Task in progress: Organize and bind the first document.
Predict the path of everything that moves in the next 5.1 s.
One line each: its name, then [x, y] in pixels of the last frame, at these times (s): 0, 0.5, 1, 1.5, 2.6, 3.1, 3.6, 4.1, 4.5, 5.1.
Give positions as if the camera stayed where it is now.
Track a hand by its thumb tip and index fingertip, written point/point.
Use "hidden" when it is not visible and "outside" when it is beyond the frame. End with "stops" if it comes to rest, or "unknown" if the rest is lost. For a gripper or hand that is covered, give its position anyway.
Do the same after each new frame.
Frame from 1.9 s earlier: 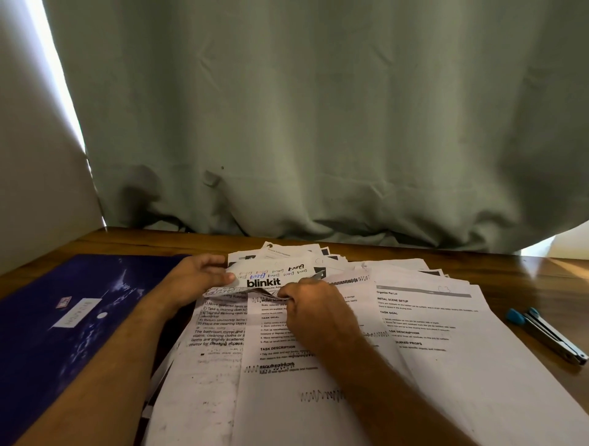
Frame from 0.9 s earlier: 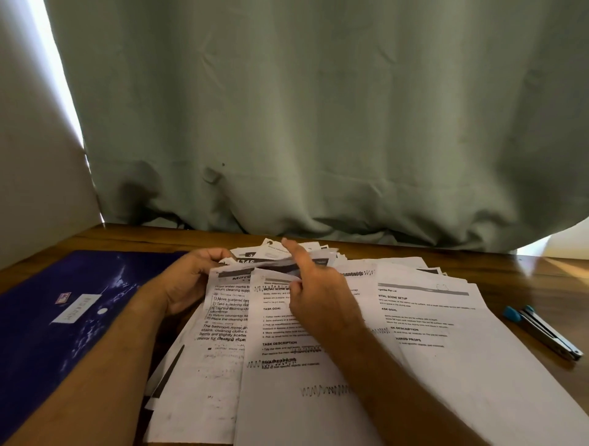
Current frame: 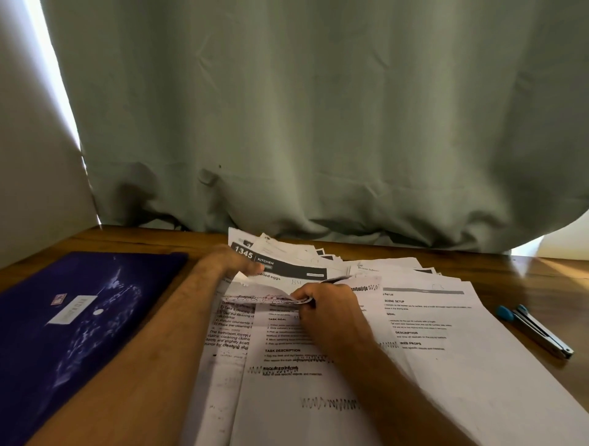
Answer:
stack of printed sheets with scribbled top page: [311, 375] [309, 377] [306, 380] [307, 380] [308, 371] [328, 323] [401, 166] [378, 349] [375, 362] [367, 361]
sheet with dark '1345 Kitchen' header: [276, 274] [258, 279] [260, 280] [265, 278] [246, 219] [282, 133] outside [311, 250] hidden hidden
left hand: [264, 272]/[251, 264] [233, 279]/[220, 276] [229, 277]/[224, 255] [232, 282]/[236, 263] [218, 135]/[214, 120] outside outside [314, 253]/[327, 256] [312, 260]/[332, 275] [315, 269]/[329, 270]
right hand: [296, 300]/[288, 292] [291, 298]/[285, 291] [286, 301]/[279, 292] [286, 295]/[281, 286] [288, 291]/[285, 267] [339, 192]/[330, 183] outside [368, 244]/[358, 239] [354, 268]/[347, 263] [343, 269]/[330, 260]

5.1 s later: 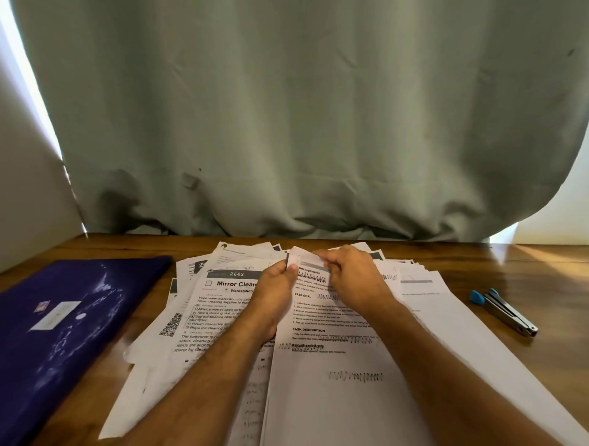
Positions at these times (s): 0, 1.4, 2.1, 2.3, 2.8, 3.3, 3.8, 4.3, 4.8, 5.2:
stack of printed sheets with scribbled top page: [345, 349] [355, 351] [455, 364] [450, 368] [447, 379] [440, 375] stops
left hand: [293, 263]/[307, 265] [293, 255]/[307, 259] [347, 296]/[347, 294] [356, 275]/[342, 259] [345, 273]/[339, 259] [364, 273]/[360, 274] [351, 258]/[349, 269] [357, 285]/[360, 274] [337, 253]/[344, 270] [342, 271]/[320, 246]
right hand: [321, 262]/[308, 254] [315, 250]/[309, 254] [410, 253]/[402, 258] [405, 279]/[396, 276] [398, 305]/[390, 301] [395, 297]/[389, 253] [398, 306]/[389, 301] [400, 302]/[388, 292] [401, 304]/[394, 293] [395, 295]/[390, 288]

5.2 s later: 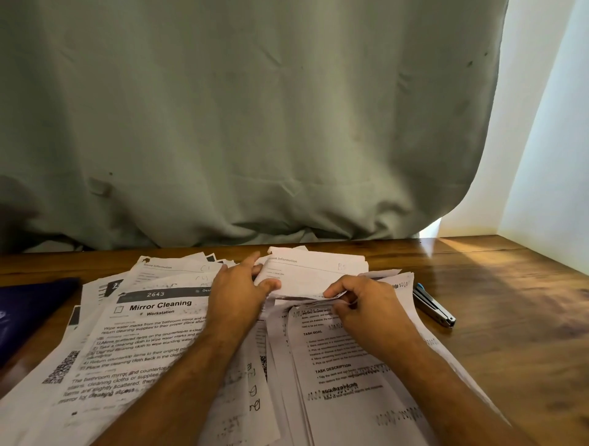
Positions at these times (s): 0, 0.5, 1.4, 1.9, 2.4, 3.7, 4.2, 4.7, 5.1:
stack of printed sheets with scribbled top page: [371, 381] [370, 378] [369, 376] [373, 364] [356, 298] [302, 345] [284, 319] [281, 295] [261, 287]
torn-corner sheet with QR code and photo: [318, 261] [313, 274] [304, 257] [300, 162] [244, 312] hidden hidden hidden hidden
left hand: [279, 279]/[257, 253] [286, 281]/[270, 264] [259, 190]/[259, 188] [216, 68]/[215, 60] [240, 214]/[244, 215] [236, 267]/[243, 265] [201, 258]/[208, 257] [237, 280]/[245, 275] [216, 258]/[215, 253]
right hand: [327, 301]/[322, 295] [328, 297]/[320, 290] [338, 287]/[328, 287] [362, 250]/[359, 248] [324, 159]/[308, 149] [304, 252]/[323, 211] [310, 276]/[306, 274] [315, 258]/[309, 254] [294, 277]/[289, 259]

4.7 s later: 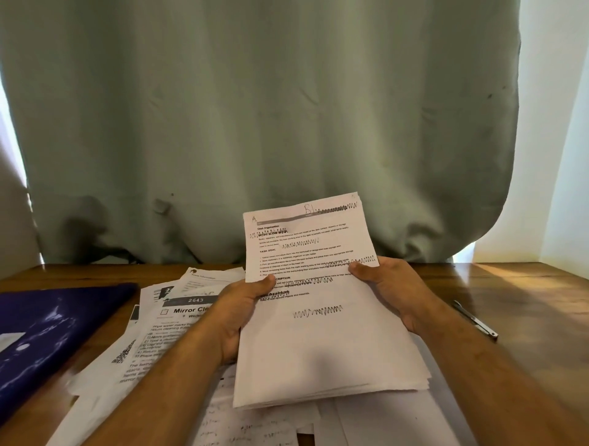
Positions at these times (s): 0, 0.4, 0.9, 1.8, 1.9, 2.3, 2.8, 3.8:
stack of printed sheets with scribbled top page: [318, 299] [300, 289] [293, 226] [301, 261] [301, 257] [298, 248] [298, 247] [297, 243]
left hand: [278, 282]/[284, 280] [261, 260]/[260, 256] [261, 221]/[257, 205] [270, 242]/[265, 234] [268, 239]/[262, 230] [268, 232]/[263, 229] [272, 245]/[269, 241] [263, 243]/[265, 234]
right hand: [349, 264]/[344, 262] [330, 281]/[325, 265] [325, 234]/[330, 219] [334, 238]/[334, 226] [333, 236]/[333, 225] [324, 241]/[327, 227] [323, 258]/[327, 245] [330, 254]/[333, 233]

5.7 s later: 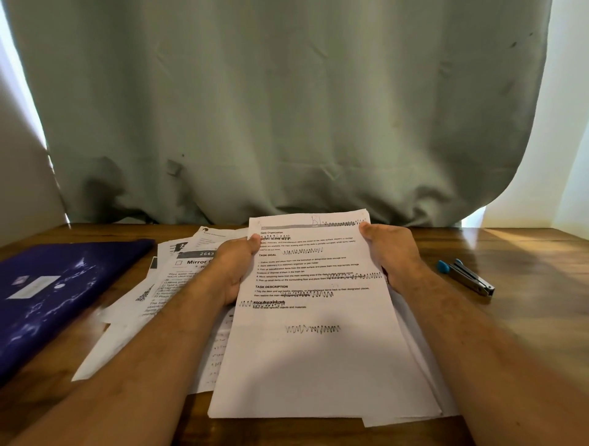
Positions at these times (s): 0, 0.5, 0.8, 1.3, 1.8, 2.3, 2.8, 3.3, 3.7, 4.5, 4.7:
stack of printed sheets with scribbled top page: [315, 299] [317, 303] [330, 305] [344, 312] [350, 313] [353, 318] stops
blue and silver stapler: [467, 277] [467, 277] [467, 277] [467, 277] [467, 277] [467, 277] [451, 270] [432, 243] [426, 245] [409, 255] [405, 251]
left hand: [258, 236]/[267, 244] [252, 232]/[263, 239] [263, 237]/[273, 242] [359, 207]/[358, 178] [384, 230]/[392, 229] [377, 234]/[386, 225] [378, 239]/[385, 234] [379, 239]/[386, 237] [382, 239]/[387, 235] [383, 239]/[390, 239] [388, 241]/[396, 240]
right hand: [360, 222]/[361, 232] [356, 227]/[355, 235] [370, 224]/[369, 236] [387, 235]/[383, 248] [398, 234]/[391, 240] [391, 245]/[386, 254] [447, 270]/[461, 265] [421, 250]/[430, 234] [419, 258]/[426, 231] [390, 261]/[398, 256] [390, 252]/[398, 250]

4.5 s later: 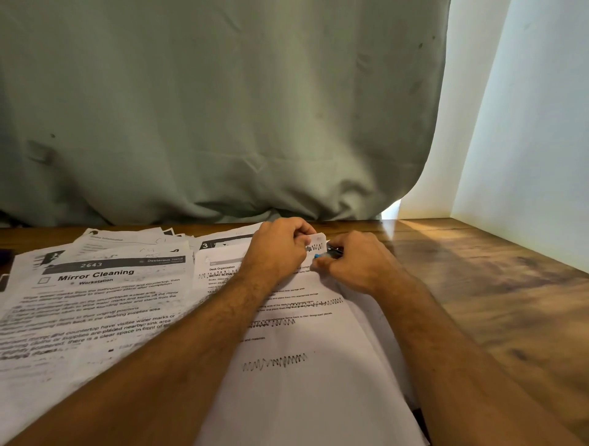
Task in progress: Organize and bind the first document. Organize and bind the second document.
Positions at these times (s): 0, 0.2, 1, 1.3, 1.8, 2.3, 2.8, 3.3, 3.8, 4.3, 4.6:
stack of printed sheets with scribbled top page: [279, 324] [278, 324] [279, 325] [279, 324] [279, 324] [277, 319] [291, 282] [376, 258] [482, 292] [472, 302] [467, 301]
blue and silver stapler: [331, 251] [327, 247] [325, 247] [335, 244] [360, 261] hidden hidden hidden [375, 259] stops
left hand: [306, 236]/[313, 235] [310, 237]/[319, 237] [312, 240]/[317, 234] [311, 238]/[317, 230] [320, 236]/[321, 235] [302, 216]/[311, 217] [244, 210]/[202, 211] [325, 220]/[327, 226] [416, 258]/[410, 253] [414, 276]/[399, 259] [406, 269]/[394, 253]
right hand: [313, 259]/[322, 252] [313, 250]/[321, 246] [311, 249]/[318, 241] [325, 251]/[335, 248] [356, 261]/[362, 254] [324, 248]/[322, 252] [341, 251]/[328, 248] [434, 250]/[424, 247] [526, 265]/[507, 259] [506, 280]/[500, 271] [514, 278]/[496, 267]

